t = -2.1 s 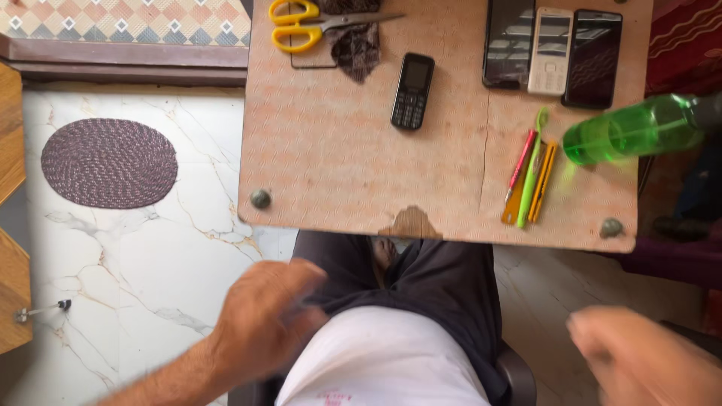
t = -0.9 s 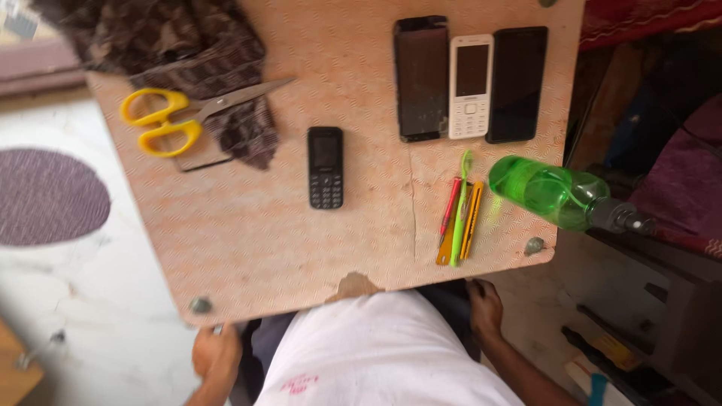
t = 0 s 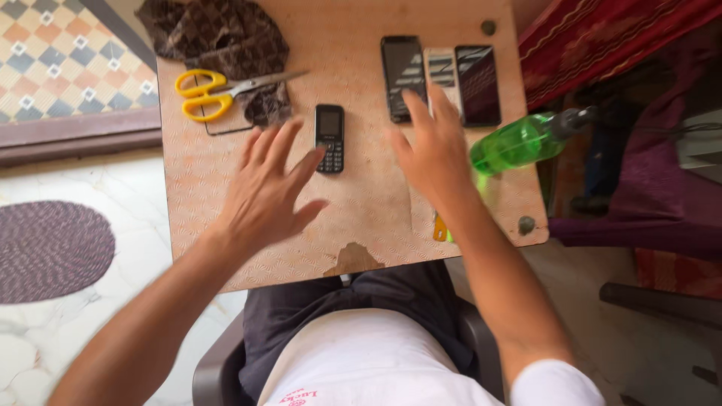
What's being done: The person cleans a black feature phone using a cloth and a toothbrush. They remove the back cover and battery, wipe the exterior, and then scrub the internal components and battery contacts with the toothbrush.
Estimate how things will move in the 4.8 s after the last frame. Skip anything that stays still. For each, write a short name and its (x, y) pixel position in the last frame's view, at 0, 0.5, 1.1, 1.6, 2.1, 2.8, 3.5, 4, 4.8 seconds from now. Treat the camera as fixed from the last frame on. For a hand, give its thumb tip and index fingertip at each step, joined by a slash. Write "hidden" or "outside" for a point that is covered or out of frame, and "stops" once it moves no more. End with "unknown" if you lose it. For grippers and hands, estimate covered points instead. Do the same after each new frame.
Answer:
black feature phone: (329, 139) (329, 139) (329, 139) (329, 139) (330, 126) (337, 145) (342, 135) (339, 141) (352, 141)
green toothbrush: (434, 147) (434, 147) (434, 147) (434, 147) (434, 147) (445, 131) (435, 139) stops
left hand: (323, 205)/(319, 152) (340, 164)/(337, 106) (332, 170)/(326, 97) (354, 148)/(317, 106) (335, 138)/(315, 128) (338, 141)/(325, 104) (324, 123)/(329, 110) (325, 123)/(324, 98) (333, 140)/(331, 120)
right hand: (392, 135)/(408, 97) (373, 94)/(407, 58) (372, 101)/(383, 66) (387, 174)/(383, 166) (437, 180)/(451, 160) (446, 166)/(448, 147) (362, 147)/(340, 138) (368, 145)/(357, 101) (365, 159)/(350, 123)

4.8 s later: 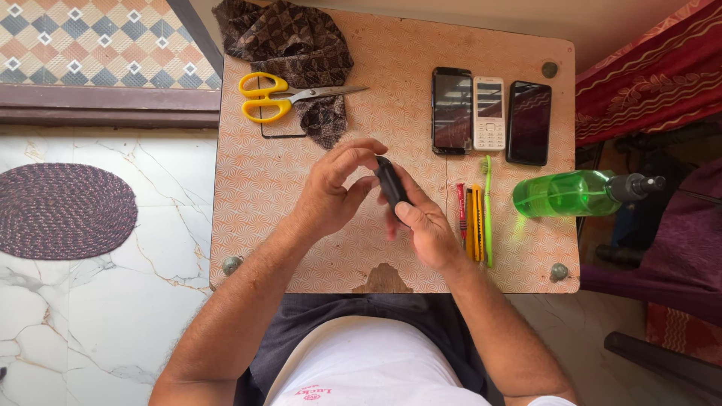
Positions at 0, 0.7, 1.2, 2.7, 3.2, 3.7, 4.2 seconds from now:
black feature phone: (393, 187) (387, 193) (398, 183) (305, 106) (297, 100) (341, 125) hidden
brown patterned cloth: (297, 56) (297, 56) (297, 56) (285, 31) (312, 4) (385, 57) (335, 168)
left hand: (374, 183)/(376, 165) (380, 171)/(383, 165) (370, 188)/(378, 169) (322, 117)/(316, 101) (307, 100)/(300, 81) (350, 126)/(350, 106) (347, 130)/(362, 125)
right hand: (403, 207)/(392, 166) (389, 215)/(382, 173) (400, 204)/(422, 152) (320, 36)/outside outside outside (324, 133)/(322, 117)

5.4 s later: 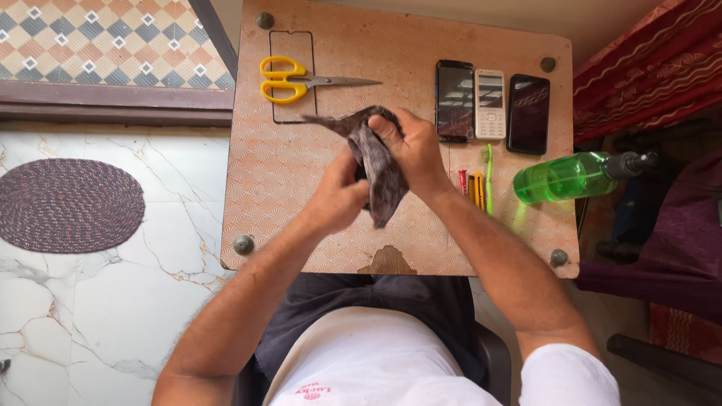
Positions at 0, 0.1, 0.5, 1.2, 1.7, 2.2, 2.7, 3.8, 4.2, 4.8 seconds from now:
black feature phone: (360, 169) (359, 168) (354, 162) (357, 160) (355, 177) (365, 160) (337, 161) (378, 176) (386, 185) (390, 193)
brown patterned cloth: (375, 158) (370, 161) (368, 158) (411, 103) (358, 132) (393, 116) (380, 94) (332, 95) stops
left hand: (374, 181)/(383, 143) (376, 178)/(378, 141) (364, 176)/(371, 131) (350, 180)/(365, 132) (324, 140)/(365, 143) (319, 134)/(376, 137) (315, 131)/(347, 168) (367, 171)/(362, 147) (368, 174)/(371, 162) (375, 187)/(374, 170)
right hand: (368, 126)/(366, 120) (363, 135)/(366, 114) (370, 151)/(371, 118) (435, 77)/(441, 54) (350, 189)/(347, 117) (392, 113)/(386, 97) (377, 75)/(373, 67) (388, 197)/(379, 156) (400, 200)/(381, 162) (405, 202)/(381, 169)

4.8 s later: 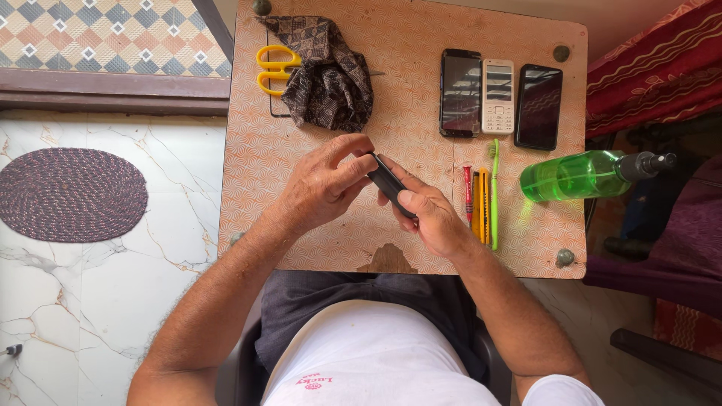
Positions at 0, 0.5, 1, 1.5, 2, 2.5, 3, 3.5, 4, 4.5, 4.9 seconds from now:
black feature phone: (390, 186) (392, 192) (399, 176) (429, 170) (412, 200) (412, 200) (415, 203) (415, 198) (415, 189) stops
black phone back cover: hidden hidden (381, 192) (370, 196) (374, 209) stops
left hand: (375, 180)/(373, 163) (376, 186)/(373, 170) (367, 176)/(359, 169) (343, 201)/(362, 187) (375, 211)/(385, 160) (377, 213)/(385, 168) (377, 212)/(386, 169) (372, 203)/(384, 167) (375, 200)/(385, 162) (378, 198)/(384, 163) (381, 204)/(391, 156)
right hand: (406, 196)/(382, 160) (406, 192)/(382, 168) (419, 174)/(391, 159) (461, 162)/(418, 157) (446, 215)/(415, 177) (436, 233)/(428, 183) (435, 236)/(430, 189) (437, 227)/(432, 184) (430, 216)/(432, 174) stops

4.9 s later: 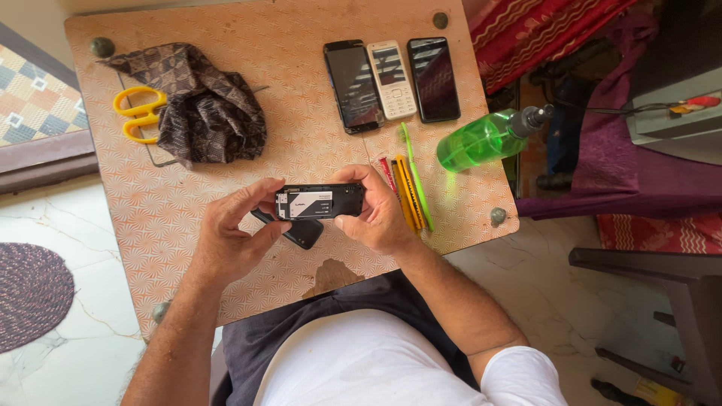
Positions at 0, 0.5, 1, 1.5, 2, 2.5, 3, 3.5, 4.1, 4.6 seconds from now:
left hand: (289, 227)/(282, 179) (281, 226)/(276, 181) (282, 228)/(274, 183) (281, 229)/(273, 179) (282, 229)/(273, 179) (281, 228)/(273, 178) (282, 226)/(273, 179) (283, 227)/(273, 179) (274, 228)/(271, 181) (274, 225)/(273, 181)

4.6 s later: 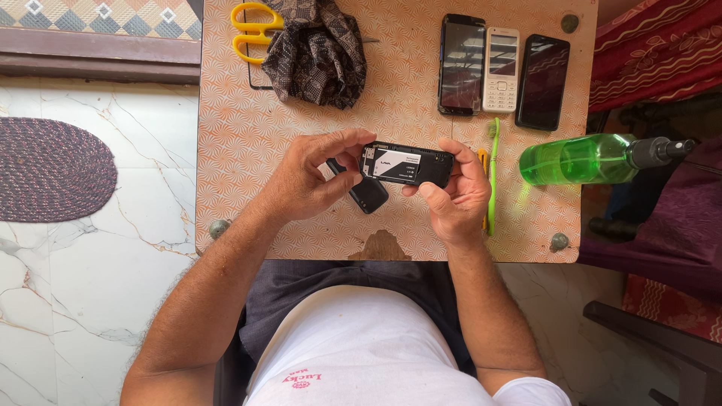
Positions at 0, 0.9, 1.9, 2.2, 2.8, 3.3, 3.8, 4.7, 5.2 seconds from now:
black feature phone: (406, 166) (380, 183) (366, 141) (368, 142) stops
left hand: (356, 179)/(374, 134) (366, 191)/(376, 166) (360, 156)/(365, 123) (361, 155)/(364, 118) (362, 160)/(366, 123) stops
right hand: (425, 185)/(441, 143) (403, 180)/(413, 156) (385, 157)/(376, 147) (385, 159)/(377, 152) stops

